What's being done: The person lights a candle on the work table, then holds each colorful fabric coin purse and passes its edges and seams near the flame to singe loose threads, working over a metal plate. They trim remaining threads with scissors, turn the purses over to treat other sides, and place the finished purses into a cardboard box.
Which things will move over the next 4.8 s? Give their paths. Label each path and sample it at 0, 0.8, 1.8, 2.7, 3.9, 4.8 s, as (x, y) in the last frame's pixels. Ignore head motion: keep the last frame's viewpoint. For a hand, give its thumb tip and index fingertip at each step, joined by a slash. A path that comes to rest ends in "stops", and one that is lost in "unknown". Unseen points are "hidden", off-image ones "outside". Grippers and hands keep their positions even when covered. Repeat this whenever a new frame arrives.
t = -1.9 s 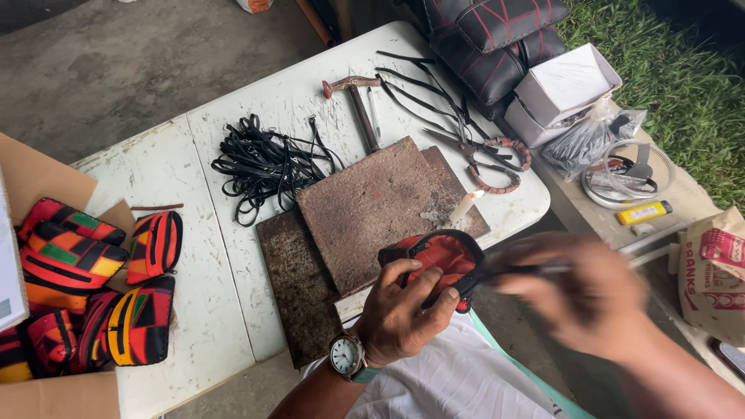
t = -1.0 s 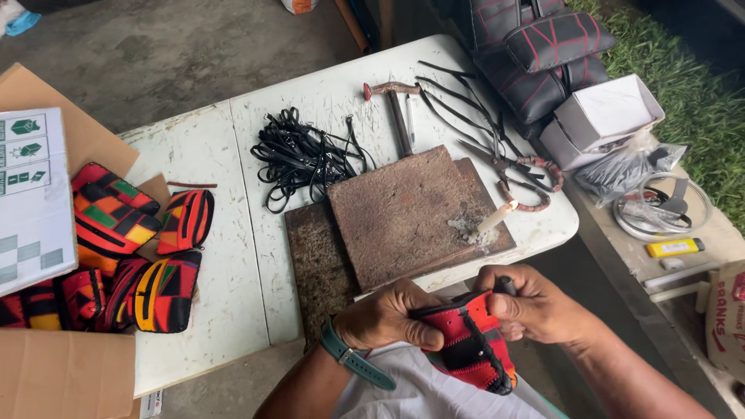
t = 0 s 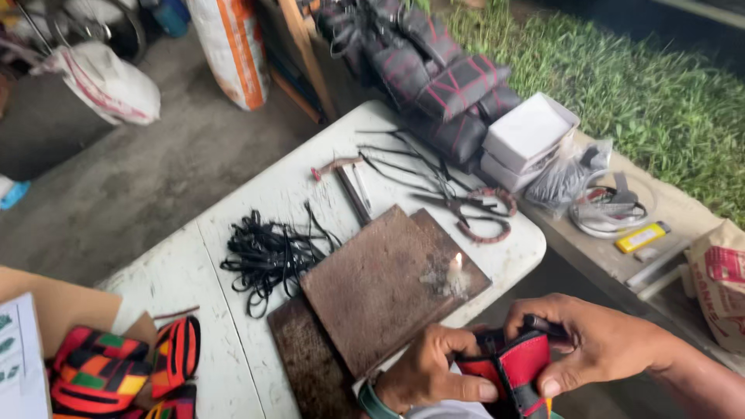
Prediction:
red patchwork coin purse: (512, 372) (526, 384) (518, 355) (522, 292) (526, 297) (527, 312)
short dark metal rod: (542, 326) (555, 343) (580, 346) (574, 251) (577, 245) (586, 293)
left hand: (480, 393)/(467, 380) (518, 398)/(515, 382) (499, 341)/(488, 332) (505, 304)/(496, 301) (508, 307)/(490, 299) (502, 333)/(484, 313)
right hand: (538, 387)/(531, 356) (536, 395)/(540, 367) (533, 348)/(559, 333) (537, 272)/(554, 258) (545, 271)/(556, 256) (560, 310)/(547, 280)

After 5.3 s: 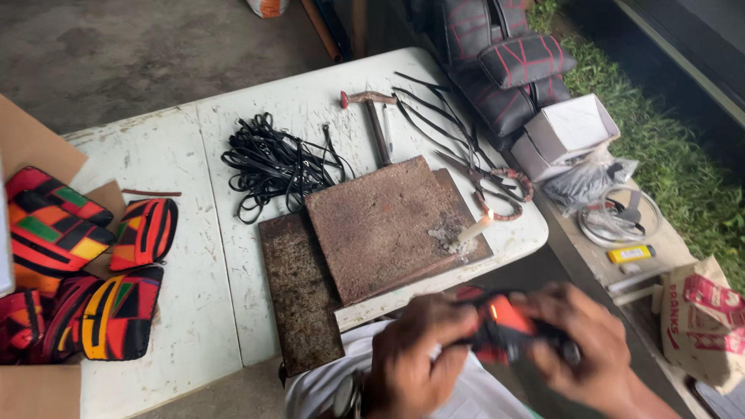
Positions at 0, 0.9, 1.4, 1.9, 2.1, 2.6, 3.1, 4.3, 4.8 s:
red patchwork coin purse: (498, 327) (422, 293) (378, 247) (437, 288) (458, 292) (464, 298) (450, 293) (417, 275) (417, 292)
short dark metal rod: (561, 345) (442, 240) (428, 265) (491, 288) (521, 288) (535, 285) (541, 295) (466, 277) (470, 283)
left hand: (466, 332)/(463, 310) (384, 293)/(385, 276) (372, 266)/(365, 265) (411, 271)/(415, 234) (433, 283)/(433, 242) (424, 276)/(422, 250) (404, 271)/(404, 249) (396, 245)/(397, 233) (350, 217)/(345, 219)
right hand: (522, 334)/(528, 298) (426, 240)/(413, 250) (398, 286)/(397, 262) (462, 311)/(456, 286) (484, 307)/(481, 282) (510, 302)/(496, 278) (575, 271)/(503, 272) (437, 293)/(431, 258) (444, 301)/(433, 271)

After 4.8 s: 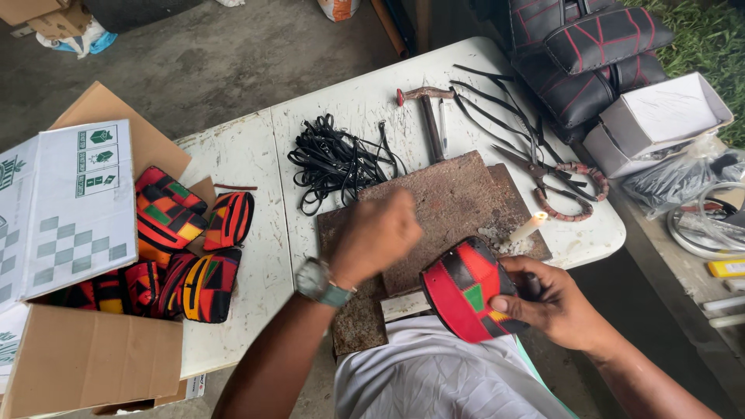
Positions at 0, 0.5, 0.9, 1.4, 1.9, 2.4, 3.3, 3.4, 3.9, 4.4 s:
red patchwork coin purse: (470, 291) (490, 295) (519, 298) (568, 284) (564, 278) (560, 290) (579, 271) (576, 269) (572, 271) (577, 302)
short dark metal rod: (530, 286) (552, 291) (573, 298) (614, 296) (611, 288) (611, 299) (622, 277) (618, 273) (619, 270) (635, 300)
left hand: (402, 212)/(397, 214) (468, 250)/(471, 241) (500, 274)/(489, 269) (564, 265)/(551, 249) (555, 253)/(541, 247) (551, 273)/(547, 244) (569, 264)/(555, 237) (567, 261)/(550, 244) (560, 257)/(540, 247) (557, 288)/(556, 255)
right hand: (499, 302)/(489, 270) (519, 310)/(510, 279) (538, 313)/(531, 285) (580, 301)/(580, 283) (577, 294)/(576, 276) (574, 309)/(573, 289) (592, 278)/(594, 275) (590, 276)/(592, 274) (589, 274)/(589, 271) (599, 307)/(595, 293)

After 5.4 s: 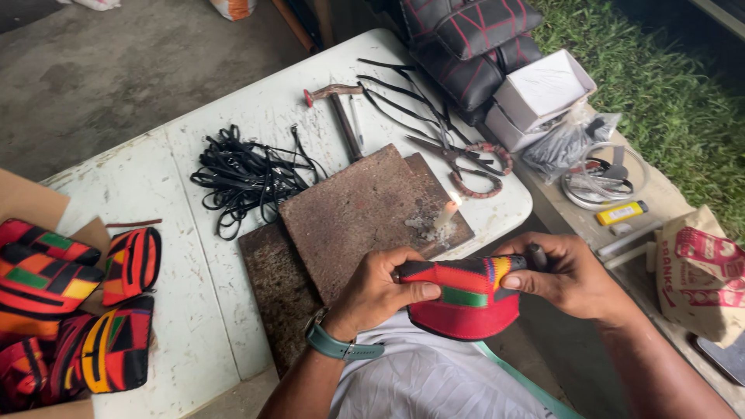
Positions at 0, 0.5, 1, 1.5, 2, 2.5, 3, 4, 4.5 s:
red patchwork coin purse: (462, 297) (468, 300) (436, 273) (391, 244) (424, 282) (484, 301) (500, 284) (466, 294) (429, 291)
short dark metal rod: (537, 256) (524, 260) (493, 268) (447, 240) (475, 244) (551, 225) (541, 245) (543, 257) (549, 264)
left hand: (437, 292)/(427, 280) (464, 303)/(446, 270) (416, 271)/(402, 245) (345, 239)/(382, 232) (427, 278)/(409, 223) (465, 263)/(452, 247) (470, 244)/(456, 232) (464, 272)/(441, 251) (431, 284)/(409, 259)
right hand: (508, 283)/(497, 261) (499, 280)/(486, 264) (467, 288)/(458, 261) (410, 258)/(421, 233) (441, 258)/(444, 242) (541, 226)/(527, 223) (528, 244)/(505, 248) (502, 270)/(504, 228) (502, 277)/(515, 269)

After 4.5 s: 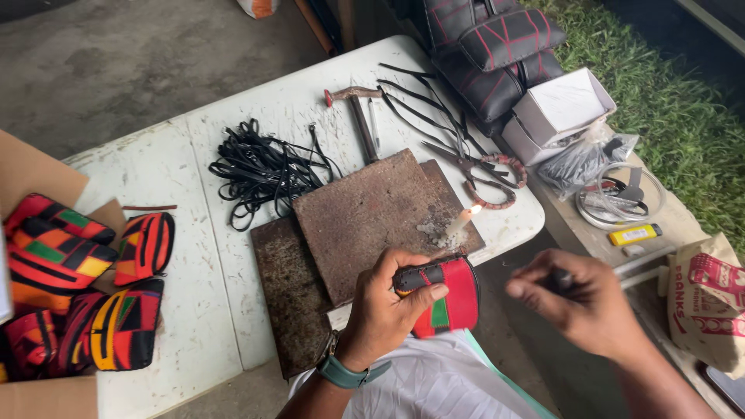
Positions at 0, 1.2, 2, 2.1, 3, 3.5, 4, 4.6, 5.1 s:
red patchwork coin purse: (440, 297) (377, 232) (363, 262) (363, 258) (334, 246) (312, 209) (151, 165) (140, 170) (140, 170)
orange-red patchwork coin purse: (144, 247) (144, 247) (144, 247) (144, 247) (144, 247) (144, 247) (144, 247) (147, 232) (270, 213)
short dark metal rod: (561, 279) (437, 260) (436, 256) (435, 252) (377, 231) (381, 196) (391, 224) (356, 252) hidden
left hand: (443, 290)/(422, 264) (332, 245)/(366, 212) (318, 293)/(359, 218) (320, 290)/(358, 222) (314, 244)/(309, 205) (279, 209)/(265, 185) (154, 169)/(103, 178) (164, 245)/(117, 223) (258, 219)/(258, 200)
right hand: (512, 289)/(526, 283) (418, 287)/(402, 244) (409, 277)/(399, 246) (409, 270)/(398, 238) (360, 240)/(352, 222) (362, 202)/(355, 186) (378, 231)/(367, 219) (353, 260)/(342, 238) (372, 226)/(355, 208)

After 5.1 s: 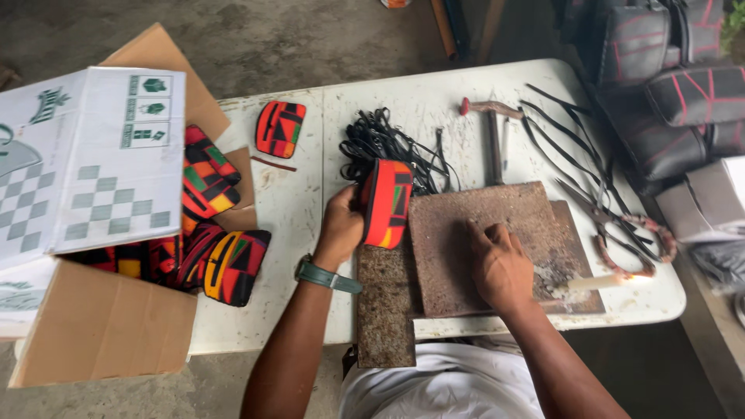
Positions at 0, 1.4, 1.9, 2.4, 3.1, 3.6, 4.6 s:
orange-red patchwork coin purse: (385, 204) (437, 258) (435, 238) (455, 288) (439, 297) (438, 316) (445, 326)
scissors with wrapped handles: (613, 230) (605, 230) (682, 239) (521, 244) (502, 231) (490, 278) (546, 364)
left hand: (371, 206)/(376, 188) (427, 250)/(419, 213) (427, 227)/(423, 182) (457, 250)/(448, 229) (426, 255)/(435, 252) (435, 255)/(436, 272) (453, 266)/(460, 283)
right hand: (478, 248)/(465, 224) (607, 262)/(623, 230) (660, 239)/(677, 231) (494, 287)/(525, 270) (462, 263)/(476, 253) (460, 297)/(465, 261) (516, 375)/(523, 368)

